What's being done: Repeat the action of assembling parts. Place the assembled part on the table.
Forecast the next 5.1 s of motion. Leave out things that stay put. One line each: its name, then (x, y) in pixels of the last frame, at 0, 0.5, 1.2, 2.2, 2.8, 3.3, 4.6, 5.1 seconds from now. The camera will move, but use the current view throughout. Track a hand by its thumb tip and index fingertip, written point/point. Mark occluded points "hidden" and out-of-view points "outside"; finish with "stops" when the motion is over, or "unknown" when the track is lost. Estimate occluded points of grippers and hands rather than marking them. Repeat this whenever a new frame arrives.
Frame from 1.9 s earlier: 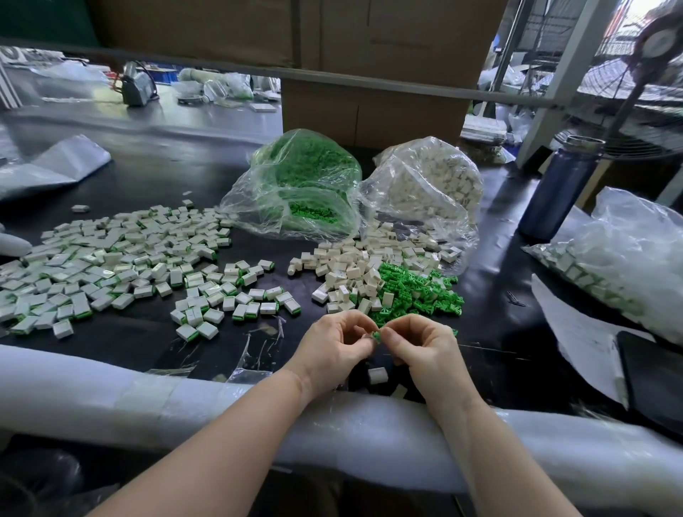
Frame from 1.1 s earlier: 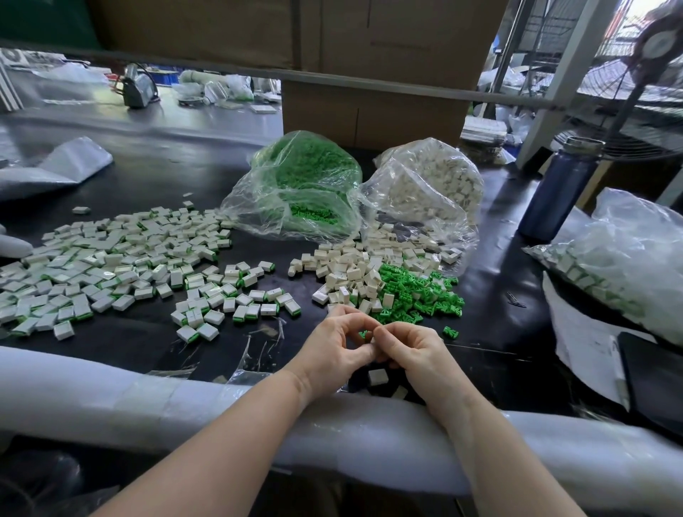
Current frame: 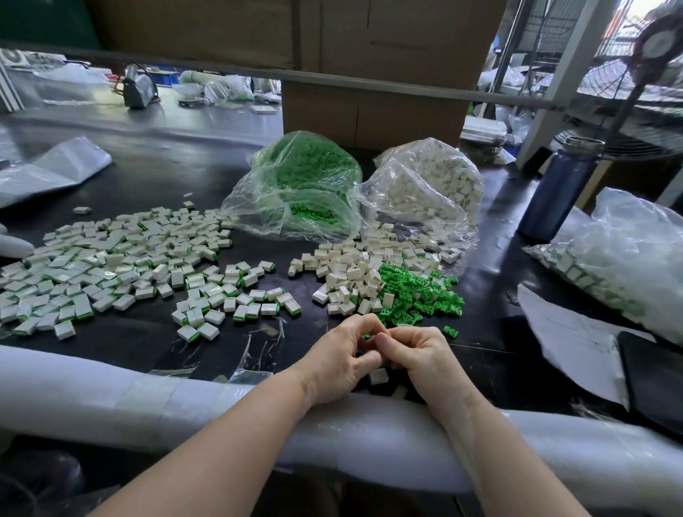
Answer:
white block with green insert: hidden hidden hidden (378, 335) (376, 336) (319, 304) hidden (301, 317)
small green plastic part: (366, 337) (366, 337) (366, 337) (366, 337) (366, 337) (366, 337) (384, 343) (382, 330)
left hand: (382, 352)/(391, 342) (381, 350)/(390, 342) (380, 350)/(389, 343) (383, 336)/(386, 330) (381, 336)/(383, 334) (320, 306)/(323, 291) (343, 316)/(339, 308) (377, 334)/(379, 326)
right hand: (371, 336)/(363, 348) (371, 338)/(362, 348) (372, 334)/(360, 347) (379, 321)/(367, 331) (377, 333)/(378, 337) (383, 331)/(384, 338) (375, 345)/(379, 345) (379, 333)/(380, 330)

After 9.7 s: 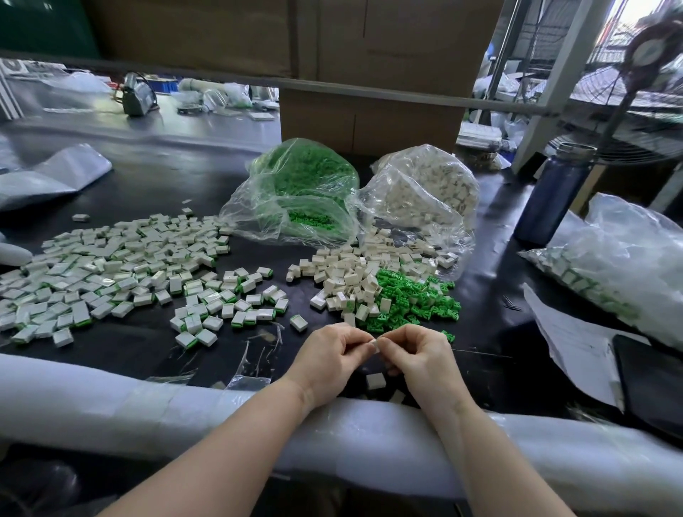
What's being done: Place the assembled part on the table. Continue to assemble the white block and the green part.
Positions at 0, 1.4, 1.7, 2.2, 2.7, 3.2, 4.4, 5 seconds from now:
small white block: (374, 345) hidden hidden hidden (373, 341) (345, 320) hidden (297, 318)
small green plastic part: hidden hidden hidden hidden (376, 339) (344, 323) hidden (304, 321)
small green plastic part: hidden hidden hidden hidden hidden (391, 349) (390, 345) (383, 338)
left hand: (374, 341)/(380, 340) (379, 356)/(391, 351) (379, 357)/(391, 352) (380, 359)/(391, 352) (377, 340)/(380, 338) (343, 321)/(349, 309) (354, 329)/(355, 318) (367, 335)/(366, 329)
right hand: (375, 341)/(374, 347) (371, 350)/(365, 350) (371, 349)/(366, 349) (373, 351)/(367, 351) (377, 338)/(379, 335) (387, 331)/(388, 339) (394, 338)/(387, 331) (383, 335)/(384, 332)

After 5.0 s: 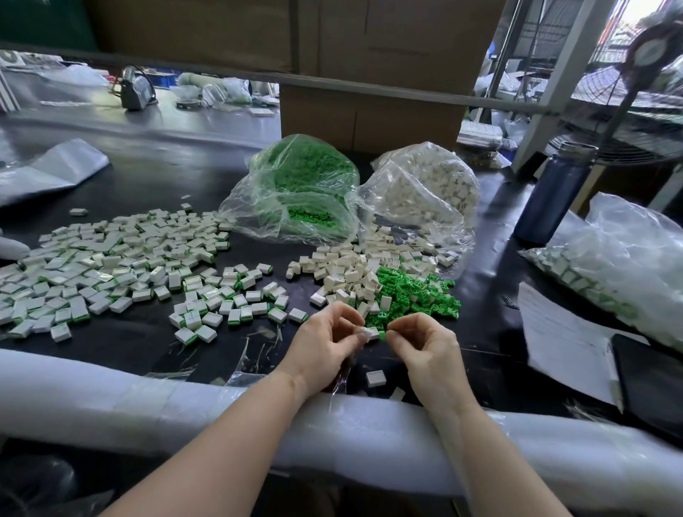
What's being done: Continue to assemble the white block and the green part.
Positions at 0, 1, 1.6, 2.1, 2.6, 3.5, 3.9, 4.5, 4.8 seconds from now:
small white block: (369, 333) (370, 346) (370, 336) stops
left hand: (368, 332)/(366, 327) (371, 344)/(377, 340) (372, 349)/(379, 326) (370, 333)/(377, 336) (373, 341)/(375, 343) (370, 341)/(380, 340) (377, 345)/(388, 340) (374, 355)/(389, 347) (382, 347)/(384, 343)
right hand: (383, 333)/(385, 330) (372, 346)/(381, 342) (377, 336)/(380, 338) (379, 336)/(378, 342) (376, 342)/(377, 352) (374, 336)/(376, 343) (367, 328)/(356, 348) (369, 342)/(361, 353) (370, 331)/(361, 337)

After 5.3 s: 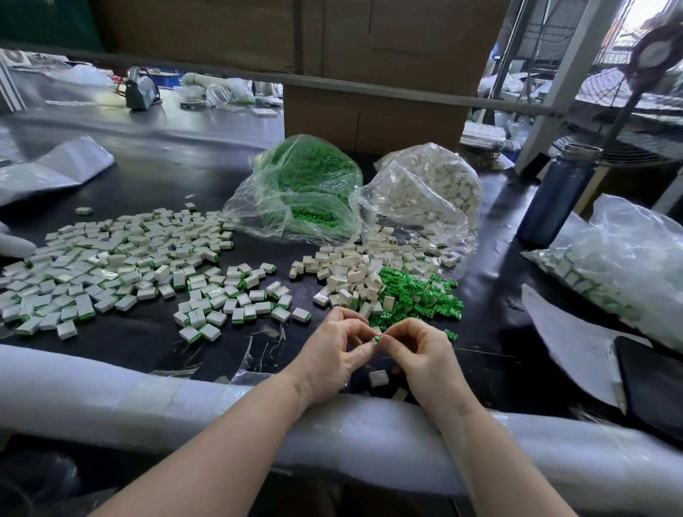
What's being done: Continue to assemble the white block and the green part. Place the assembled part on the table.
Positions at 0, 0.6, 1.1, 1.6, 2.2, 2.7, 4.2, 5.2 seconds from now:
small white block: (376, 340) (324, 315) (313, 317) (303, 318) stops
small green plastic part: (377, 339) hidden hidden (310, 321) stops
small white block: (373, 333) (373, 333) (373, 333) (375, 343) (371, 349) (368, 336) (373, 345) (372, 337)
small green plastic part: hidden hidden hidden (414, 339) (416, 340) (386, 331) (381, 339) hidden
left hand: (380, 343)/(382, 340) (329, 312)/(334, 294) (341, 321)/(339, 288) (377, 337)/(380, 329) (374, 346)/(380, 337) (373, 335)/(383, 329) (370, 338)/(381, 339) (377, 342)/(383, 324)
right hand: (375, 337)/(377, 341) (387, 333)/(388, 337) (406, 326)/(404, 329) (411, 335)/(410, 326) (402, 335)/(406, 332) (389, 334)/(383, 323) (377, 346)/(381, 339) (378, 339)/(380, 337)

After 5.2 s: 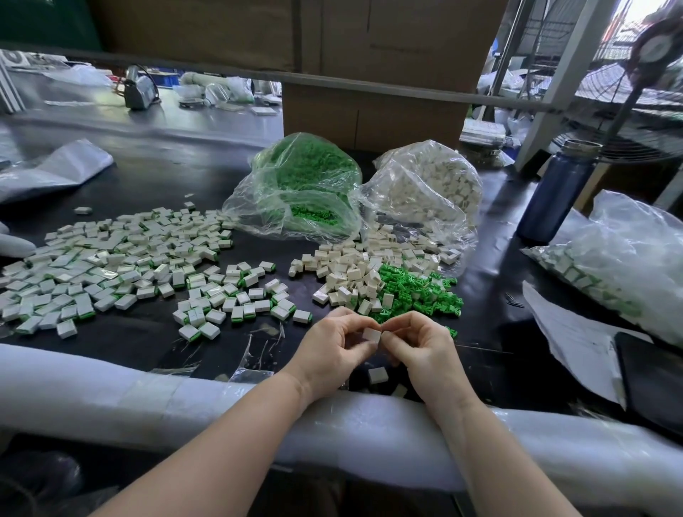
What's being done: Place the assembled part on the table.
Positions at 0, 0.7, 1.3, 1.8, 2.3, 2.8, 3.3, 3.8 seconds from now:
left hand: (376, 339)/(383, 322) (372, 333)/(378, 337) (376, 339)/(382, 333) (379, 339)/(385, 332) (381, 350)/(389, 344) (382, 353)/(389, 346) (378, 338)/(379, 336) (375, 333)/(377, 330)
right hand: (378, 336)/(379, 335) (378, 337)/(378, 345) (372, 337)/(379, 343) (373, 325)/(360, 328) (368, 336)/(358, 345) (370, 334)/(360, 349) (373, 334)/(375, 335) (380, 329)/(380, 335)

